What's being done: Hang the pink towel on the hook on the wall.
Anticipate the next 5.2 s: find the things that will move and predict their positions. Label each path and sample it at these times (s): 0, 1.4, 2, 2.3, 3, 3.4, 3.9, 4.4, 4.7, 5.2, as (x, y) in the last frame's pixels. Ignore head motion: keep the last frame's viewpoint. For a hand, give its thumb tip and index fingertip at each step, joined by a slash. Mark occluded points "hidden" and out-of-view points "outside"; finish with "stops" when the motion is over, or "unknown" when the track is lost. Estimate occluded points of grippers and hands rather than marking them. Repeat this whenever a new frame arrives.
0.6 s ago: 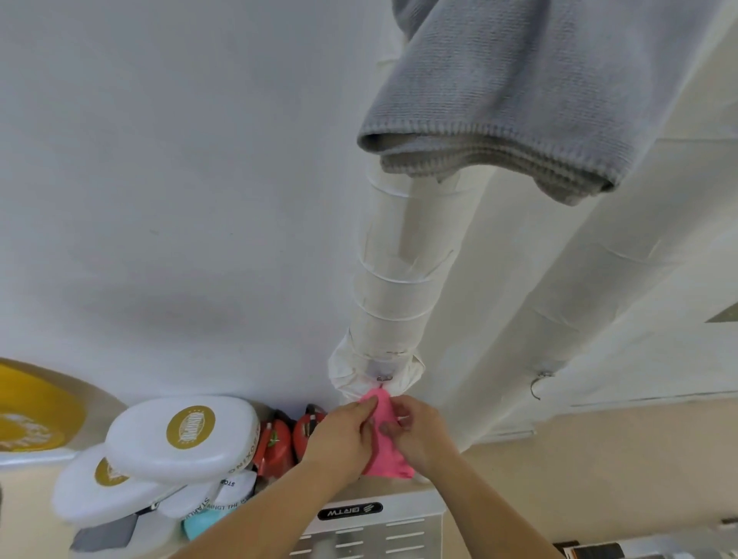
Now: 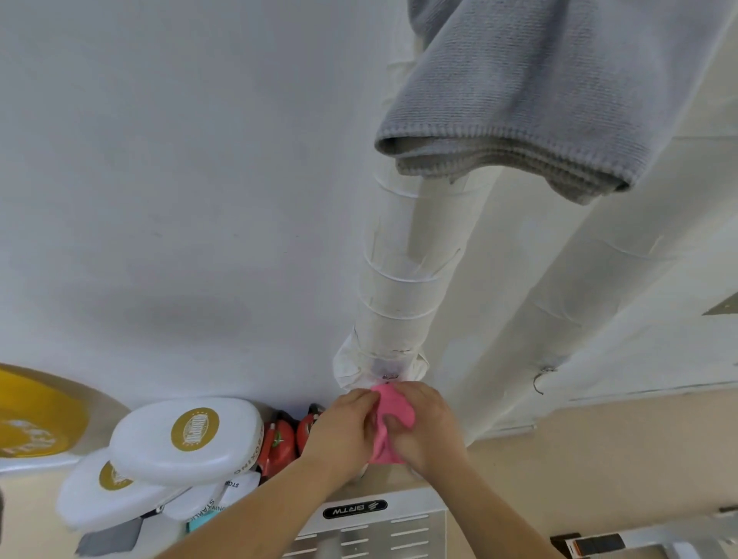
pink towel: hidden hidden hidden hidden hidden hidden outside (617, 533) (592, 423) (553, 410)
left hand: (383, 415)/(381, 415) (349, 413)/(369, 404) outside outside outside outside outside (536, 466)/(552, 458) (539, 396)/(553, 390) (522, 377)/(527, 383)
right hand: (390, 417)/(386, 385) (413, 405)/(412, 388) outside outside unknown

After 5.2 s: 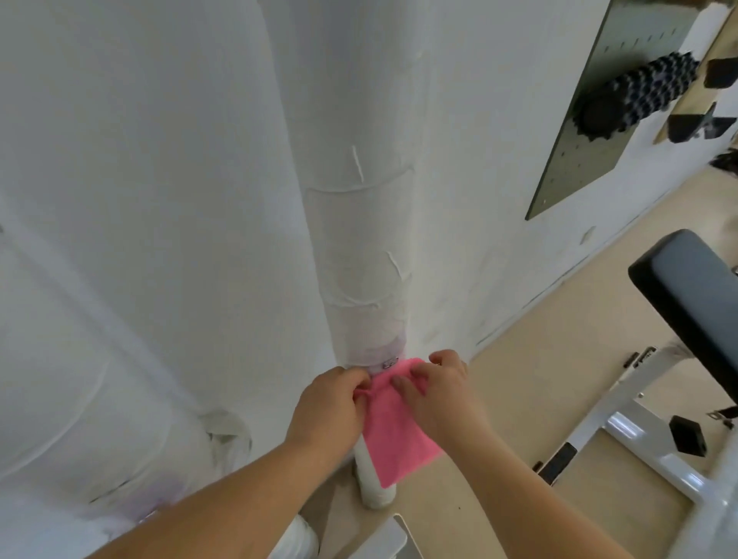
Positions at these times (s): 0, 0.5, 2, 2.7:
pink towel: (398, 424) (421, 438) (403, 432) (399, 434)
left hand: (364, 390)/(374, 394) (407, 406)/(409, 388) (393, 394)/(402, 394) (378, 413)/(387, 407)
right hand: (397, 379)/(404, 380) (407, 394)/(392, 384) (404, 403)/(389, 381) (417, 386)/(407, 363)

